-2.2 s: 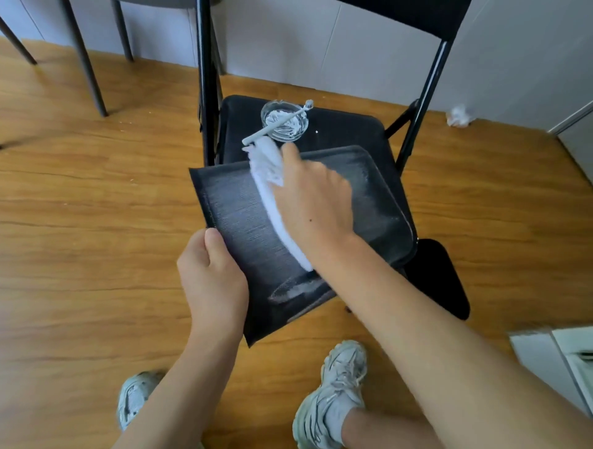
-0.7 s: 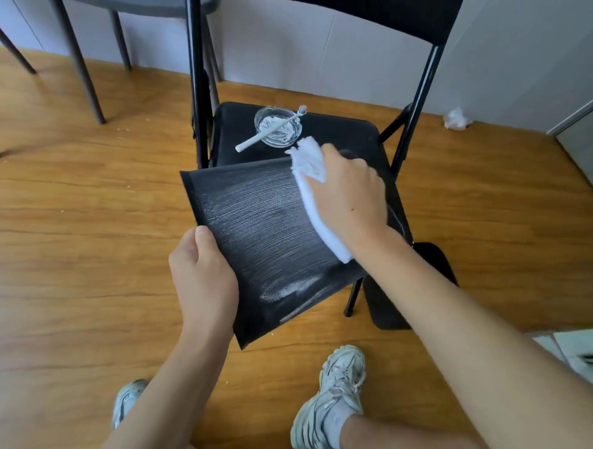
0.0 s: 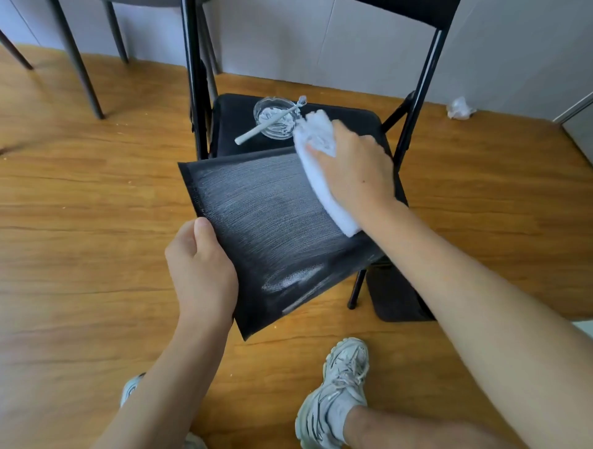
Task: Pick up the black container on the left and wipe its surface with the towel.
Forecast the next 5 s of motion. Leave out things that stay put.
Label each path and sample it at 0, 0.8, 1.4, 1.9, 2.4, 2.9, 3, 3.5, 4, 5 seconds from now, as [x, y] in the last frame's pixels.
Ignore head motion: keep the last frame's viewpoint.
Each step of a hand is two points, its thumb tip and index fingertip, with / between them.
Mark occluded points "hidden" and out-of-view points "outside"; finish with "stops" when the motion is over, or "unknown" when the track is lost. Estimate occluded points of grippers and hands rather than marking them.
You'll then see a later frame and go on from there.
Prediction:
black plastic bin with white smears: [289, 227] [299, 230] [295, 226] [297, 221] [293, 217] [294, 221] [296, 221] [297, 223] [297, 219] [301, 218]
white towel: [321, 171] [324, 234] [385, 220] [295, 262] [238, 275] [385, 190] [371, 190] [269, 203] [364, 173] [299, 182]
left hand: [199, 224]/[205, 248] [206, 202]/[239, 219] [200, 201]/[224, 223] [204, 214]/[221, 238] [206, 215]/[217, 229] [204, 199]/[222, 230] [202, 200]/[220, 235] [205, 206]/[202, 245] [227, 226]/[269, 251] [274, 303]/[250, 326]
right hand: [312, 139]/[328, 140] [328, 198]/[341, 204] [401, 191]/[406, 191] [303, 235]/[313, 237] [250, 261]/[251, 262] [398, 158]/[401, 162] [386, 156]/[389, 155] [273, 173]/[280, 164] [362, 143]/[373, 145] [293, 136]/[307, 139]

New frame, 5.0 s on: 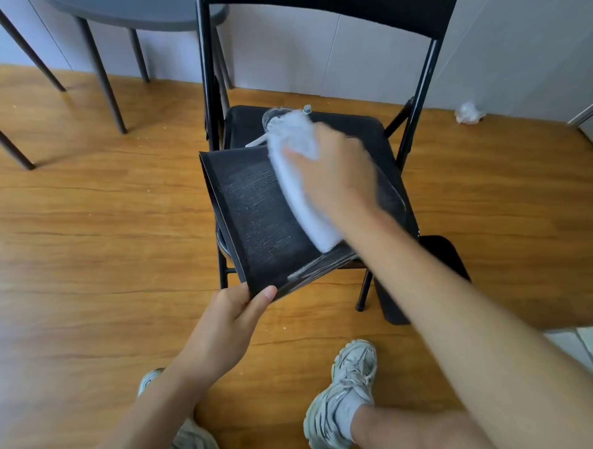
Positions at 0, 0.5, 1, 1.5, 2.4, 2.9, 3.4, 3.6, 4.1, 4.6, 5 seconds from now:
black plastic bin with white smears: [298, 213] [296, 212] [300, 210] [321, 227] [322, 223] [310, 227] [316, 224] [324, 216] [329, 224] [334, 230] [331, 226]
white towel: [296, 181] [300, 176] [441, 202] [482, 199] [422, 192] [369, 194] [298, 210] [420, 164] [316, 178] [356, 172] [310, 192]
left hand: [273, 288]/[253, 313] [280, 279]/[262, 310] [276, 258]/[279, 282] [212, 173]/[256, 208] [232, 171]/[260, 200] [232, 172]/[257, 198] [225, 179]/[237, 213] [239, 171]/[257, 195] [242, 177]/[257, 215] [255, 176]/[277, 208] [251, 176]/[265, 214]
right hand: [289, 139]/[303, 142] [301, 144]/[307, 137] [445, 174]/[441, 183] [495, 153]/[492, 158] [430, 147]/[442, 159] [378, 162]/[388, 162] [300, 179]/[311, 175] [426, 122]/[431, 121] [325, 140]/[332, 129] [322, 177]/[365, 165] [291, 188]/[318, 187]

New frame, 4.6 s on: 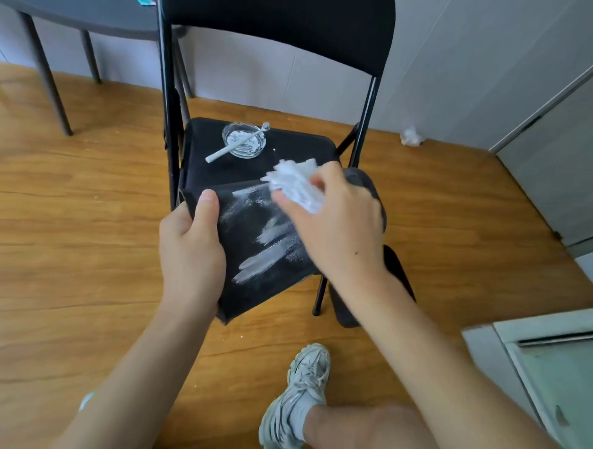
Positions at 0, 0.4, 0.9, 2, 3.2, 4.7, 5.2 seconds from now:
black plastic bin with white smears: [280, 236] [277, 232] [274, 235] [284, 222] [262, 216] [255, 210] [258, 213]
white towel: [298, 187] [258, 203] [265, 199] [368, 219] [238, 224] [223, 249] [337, 198]
left hand: [209, 187]/[230, 216] [206, 187]/[218, 221] [198, 191]/[216, 230] [215, 173]/[228, 204] [199, 198]/[236, 201] [188, 197]/[243, 224] [197, 194]/[216, 245]
right hand: [269, 190]/[306, 181] [240, 199]/[266, 198] [252, 199]/[280, 188] [360, 171]/[371, 179] [223, 202]/[244, 207] [207, 244]/[227, 247] [323, 141]/[329, 150]

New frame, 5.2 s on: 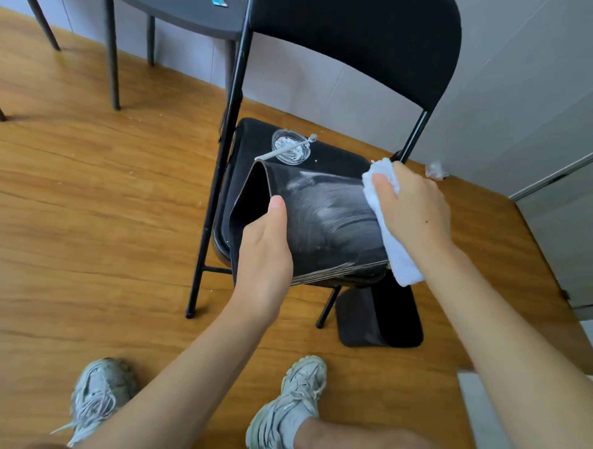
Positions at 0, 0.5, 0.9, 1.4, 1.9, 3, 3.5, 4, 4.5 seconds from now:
black plastic bin with white smears: [324, 224] [314, 224] [322, 227] [336, 224] [340, 230] [326, 237] [327, 238] [333, 227] [341, 226]
white towel: [387, 222] [333, 224] [338, 226] [387, 238] [276, 206] [348, 211] [311, 215] [247, 163] [261, 189]
left hand: [271, 196]/[281, 246] [265, 198]/[267, 248] [267, 203]/[263, 251] [274, 192]/[287, 236] [267, 200]/[288, 242] [269, 230]/[270, 275] [271, 233]/[272, 276] [267, 232]/[272, 270] [274, 231]/[277, 264]
right hand: [387, 167]/[388, 176] [318, 175]/[323, 177] [330, 180]/[337, 173] [391, 188]/[393, 189] [274, 209]/[287, 197] [341, 159]/[339, 157] [299, 165]/[301, 180] [255, 156]/[268, 168] [264, 188]/[276, 175]

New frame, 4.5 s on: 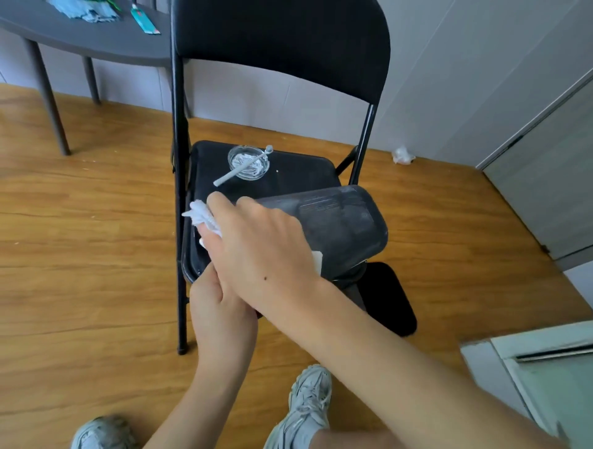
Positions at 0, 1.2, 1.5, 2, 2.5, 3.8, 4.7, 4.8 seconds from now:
black plastic bin with white smears: [295, 241] [308, 260] [309, 256] [298, 252] [303, 266] [315, 241] [298, 235] [310, 235]
white towel: [204, 220] [398, 225] [436, 256] [335, 219] [380, 246] [374, 209] [333, 196] [231, 168]
left hand: [229, 259]/[234, 294] [242, 280]/[248, 323] [241, 262]/[240, 307] [236, 256]/[243, 301] [256, 289]/[253, 335] [242, 224]/[248, 245] [258, 270]/[252, 293] [264, 273]/[242, 296]
right hand: [207, 219]/[218, 203] [387, 184]/[383, 191] [422, 204]/[426, 220] [321, 193]/[336, 194] [367, 199]/[378, 209] [359, 182]/[383, 187] [328, 156]/[334, 151] [230, 175]/[243, 157]

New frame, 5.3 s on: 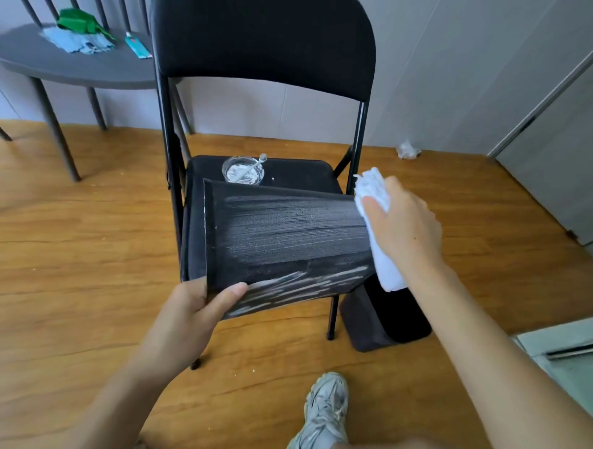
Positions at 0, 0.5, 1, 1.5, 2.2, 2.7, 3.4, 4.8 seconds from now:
black plastic bin with white smears: [289, 245] [289, 241] [285, 234] [274, 283] [267, 279] [268, 278] [271, 272] [272, 270]
white towel: [378, 230] [399, 261] [406, 254] [391, 266] [319, 235] [316, 231] [317, 264] [303, 239]
left hand: [240, 286]/[244, 303] [237, 260]/[250, 257] [218, 207]/[242, 215] [204, 230]/[220, 238] [200, 228]/[215, 234] [204, 227]/[216, 235] [201, 270]/[209, 281] [205, 268]/[212, 257]
right hand: [370, 191]/[381, 195] [403, 230]/[409, 245] [413, 228]/[413, 230] [391, 236]/[391, 246] [311, 214]/[321, 216] [312, 214]/[324, 218] [311, 258]/[320, 248] [298, 235]/[308, 230]

